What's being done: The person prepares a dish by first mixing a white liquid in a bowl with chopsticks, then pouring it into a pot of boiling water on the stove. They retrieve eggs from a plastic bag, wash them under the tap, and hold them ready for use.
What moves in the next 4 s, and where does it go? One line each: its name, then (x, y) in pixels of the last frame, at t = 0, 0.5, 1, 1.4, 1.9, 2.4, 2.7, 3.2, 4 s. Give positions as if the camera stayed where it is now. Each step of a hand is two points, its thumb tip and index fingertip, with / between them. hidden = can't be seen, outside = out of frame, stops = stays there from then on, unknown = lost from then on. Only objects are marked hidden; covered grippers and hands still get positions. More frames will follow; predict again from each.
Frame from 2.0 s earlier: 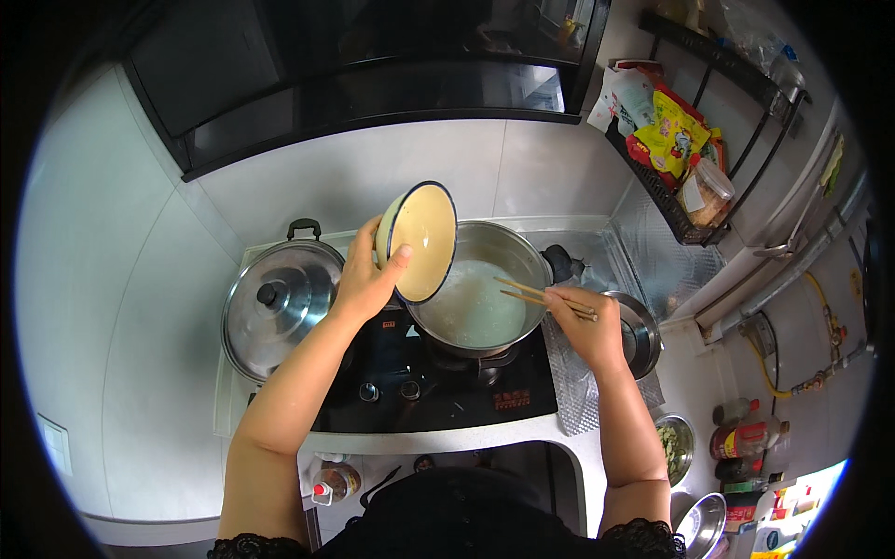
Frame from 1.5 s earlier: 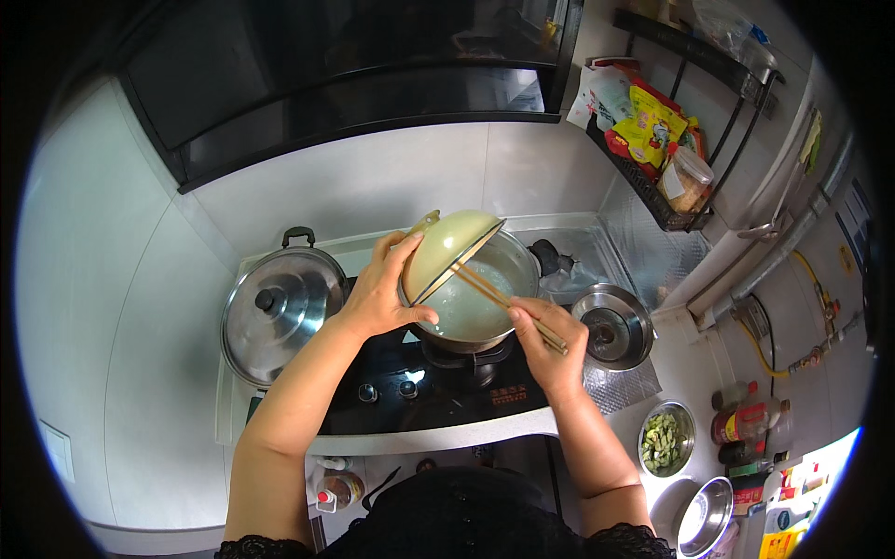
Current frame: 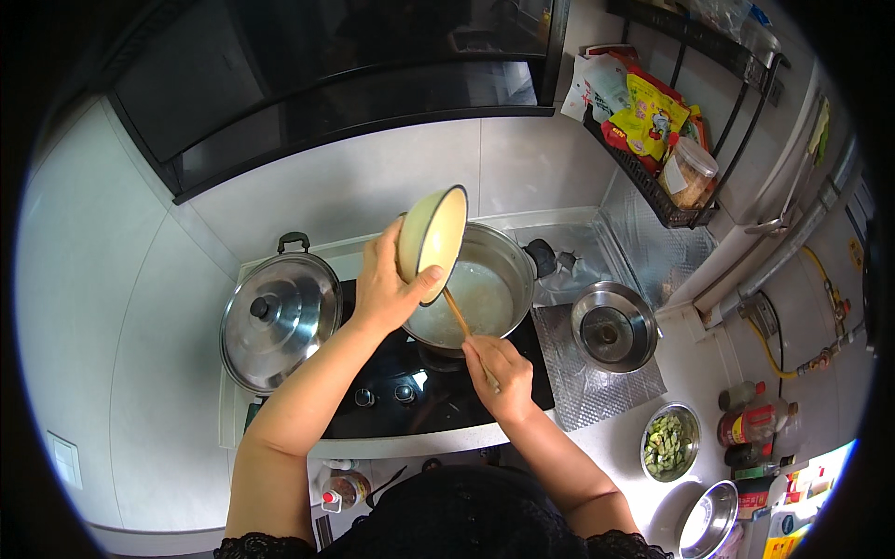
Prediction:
yellow enamel bowl with blue rim: (435, 243) (386, 242) (344, 314) (286, 371) (279, 409) (266, 416) stops
pair of wooden chopsticks: (468, 335) (492, 305) (340, 370) (293, 424) (283, 456) (276, 464) (282, 467) stops
left hand: (441, 271)/(399, 219) (384, 256)/(348, 242) (349, 351)/(345, 338) (285, 405)/(295, 385) (277, 443)/(288, 430) (265, 447)/(276, 432) (270, 451)/(277, 434) stops
right hand: (472, 346)/(477, 341) (487, 315)/(491, 308) (356, 405)/(342, 385) (426, 388)/(431, 370) (404, 392)/(425, 382) (410, 389)/(425, 376) (414, 389)/(426, 370) stops

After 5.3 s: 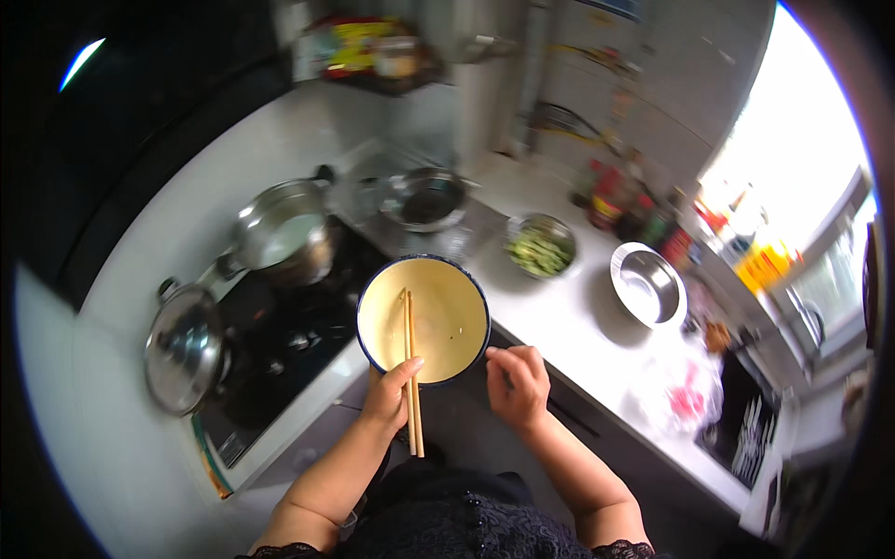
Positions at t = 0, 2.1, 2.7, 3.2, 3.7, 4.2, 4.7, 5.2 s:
yellow enamel bowl with blue rim: (424, 319) hidden hidden hidden hidden hidden (795, 518) (795, 519)

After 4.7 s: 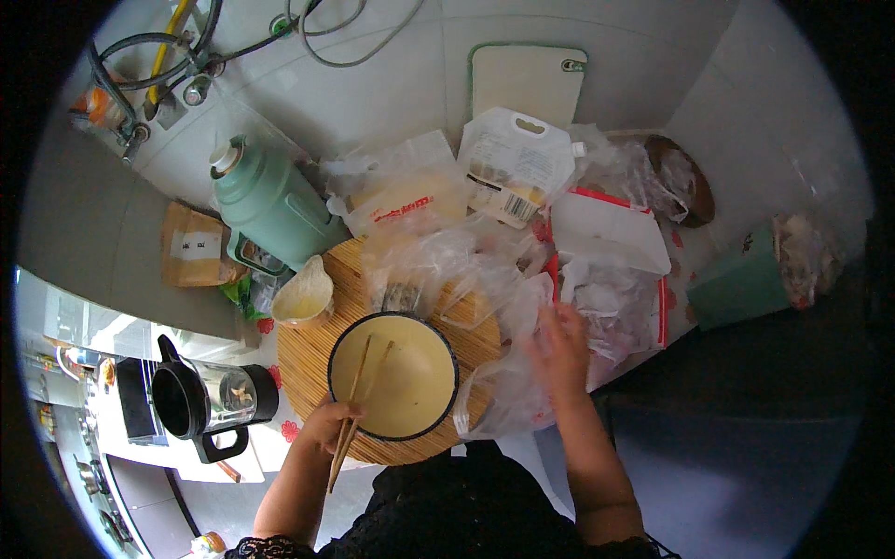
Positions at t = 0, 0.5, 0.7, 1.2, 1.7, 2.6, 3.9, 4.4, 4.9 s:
clear plastic bag of eggs: (613, 307) (613, 307) (613, 307) (603, 304) (610, 309) (600, 308) stops
thin plastic bag with red print: (515, 366) (529, 370) (528, 367) (543, 388) stops
left hand: (359, 410)/(366, 387) (360, 414)/(367, 385) (357, 412)/(360, 386) (350, 403)/(352, 384) (456, 384)/(461, 335) (536, 349)/(541, 344) (575, 325)/(592, 307) (555, 363)/(564, 360) (543, 343)/(549, 336)
right hand: (522, 345)/(543, 311) (524, 415)/(523, 386) (520, 400)/(513, 376) (614, 313)/(622, 294) (650, 336)/(655, 319) (611, 320)/(609, 309) (613, 335)/(613, 333) (598, 315)/(607, 308) (577, 313)/(590, 291)

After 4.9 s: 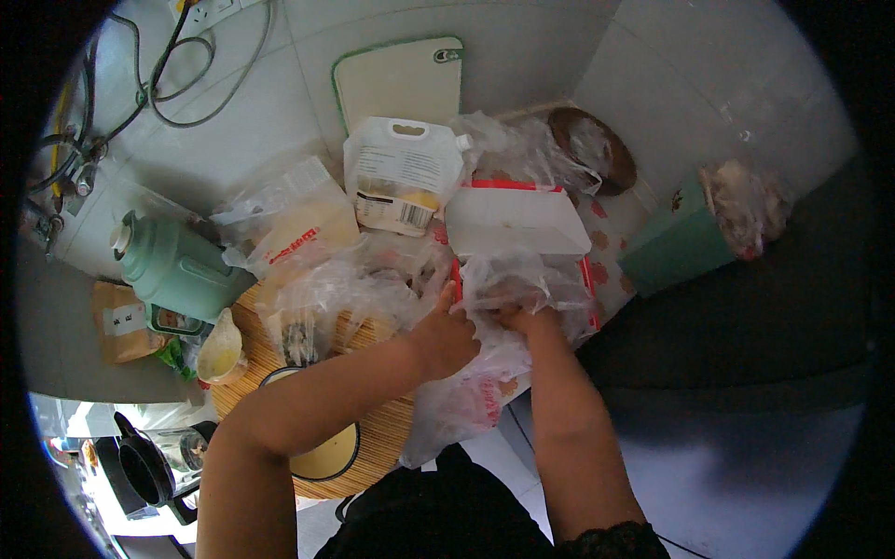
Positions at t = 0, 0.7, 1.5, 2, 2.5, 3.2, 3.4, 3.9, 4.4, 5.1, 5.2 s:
yellow enamel bowl with blue rim: (310, 425) (310, 425) (310, 425) (310, 425) (310, 425) (325, 408) (331, 401) (320, 444) outside outside outside
pair of wooden chopsticks: (283, 466) (283, 466) (283, 466) (283, 466) (283, 466) (283, 466) (301, 463) (302, 514) outside outside outside
brown egg: hidden hidden hidden (521, 295) (536, 319) (401, 381) (403, 382) (376, 417) (236, 556) (165, 556) (151, 549)
brown egg: hidden hidden hidden (534, 313) (545, 359) (423, 413) (426, 416) (407, 444) outside outside (162, 557)
left hand: (458, 353)/(464, 345) (458, 350)/(464, 343) (454, 349)/(460, 340) (444, 337)/(461, 319) (420, 356)/(435, 324) (265, 433)/(302, 436) (284, 435)/(330, 442) (294, 489)/(329, 484) outside outside outside
right hand: (496, 312)/(508, 286) (521, 303)/(532, 286) (497, 313)/(520, 293) (526, 279)/(522, 278) (558, 316)/(530, 311) (420, 371)/(396, 375) (422, 373)/(396, 377) (390, 407)/(363, 414) (230, 552)/(236, 555) (159, 552)/(167, 557) (145, 545)/(153, 550)

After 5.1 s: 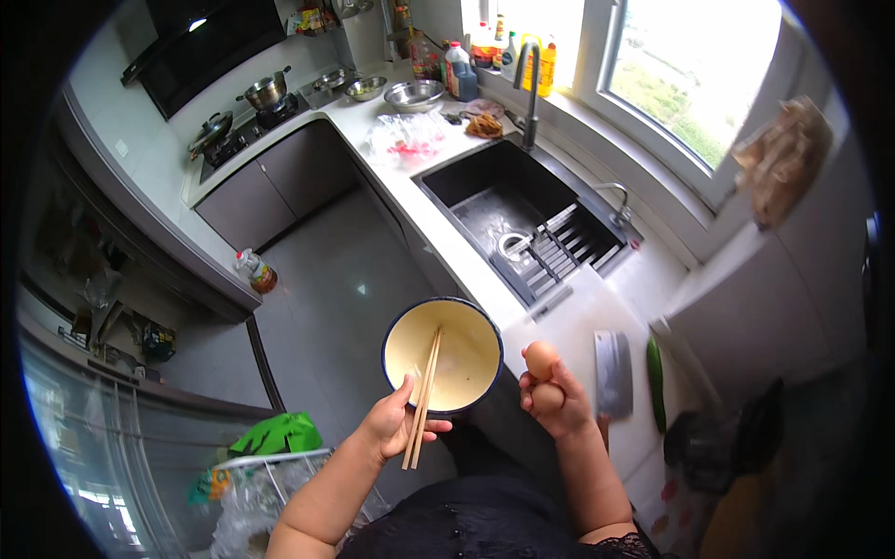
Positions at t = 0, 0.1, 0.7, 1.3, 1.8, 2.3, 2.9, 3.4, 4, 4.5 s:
yellow enamel bowl with blue rim: (442, 355) (417, 306) (350, 161) (358, 126) (364, 132) (365, 137) (372, 141) (376, 141) (375, 142) (368, 117)
pair of wooden chopsticks: (422, 398) (394, 330) (328, 156) (340, 115) (342, 116) (341, 118) (349, 124) (354, 129) (353, 130) (351, 85)
brown egg: (541, 361) (511, 303) (438, 166) (410, 121) (394, 116) (384, 130) (396, 128) (394, 125) (390, 122) (370, 112)
brown egg: (547, 398) (518, 339) (436, 185) (405, 131) (384, 123) (371, 137) (383, 136) (380, 134) (378, 131) (360, 120)
left hand: (405, 375)/(437, 388) (382, 321)/(411, 337) (327, 167)/(344, 178) (338, 125)/(351, 134) (345, 124)/(353, 134) (345, 124)/(349, 136) (352, 127)/(356, 138) (357, 129)/(361, 139) (350, 118)/(354, 137) (355, 103)/(371, 90)
right hand: (561, 358)/(526, 356) (530, 299)/(499, 301) (448, 161)/(433, 169) (416, 116)/(406, 125) (399, 112)/(392, 118) (387, 125)/(385, 132) (399, 124)/(398, 130) (398, 122)/(394, 127) (393, 119)/(389, 125) (376, 108)/(369, 115)

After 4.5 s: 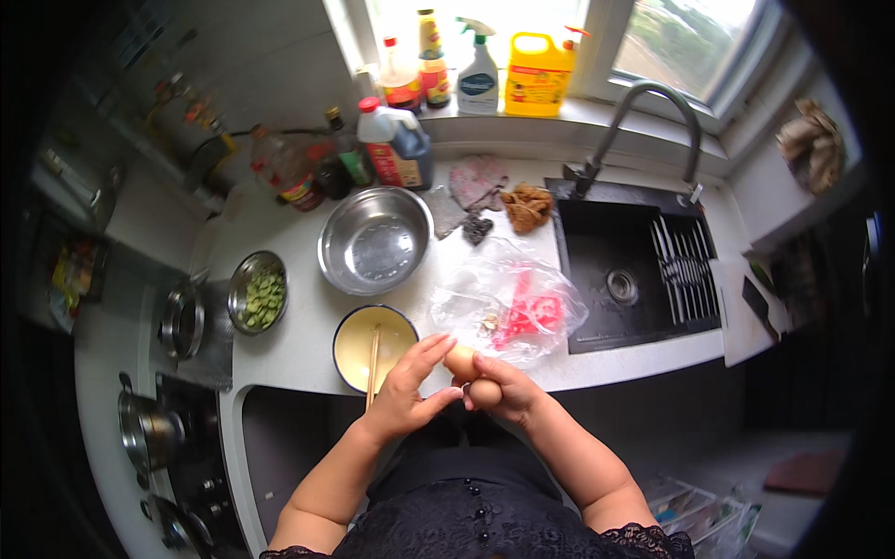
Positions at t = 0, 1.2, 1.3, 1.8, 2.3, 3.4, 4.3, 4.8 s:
brown egg: (461, 362) outside outside outside outside outside outside outside
brown egg: (484, 393) outside outside outside outside outside outside outside
left hand: (454, 390)/(447, 342) outside outside outside outside outside outside outside
right hand: (479, 352)/(455, 366) outside outside outside outside outside outside outside

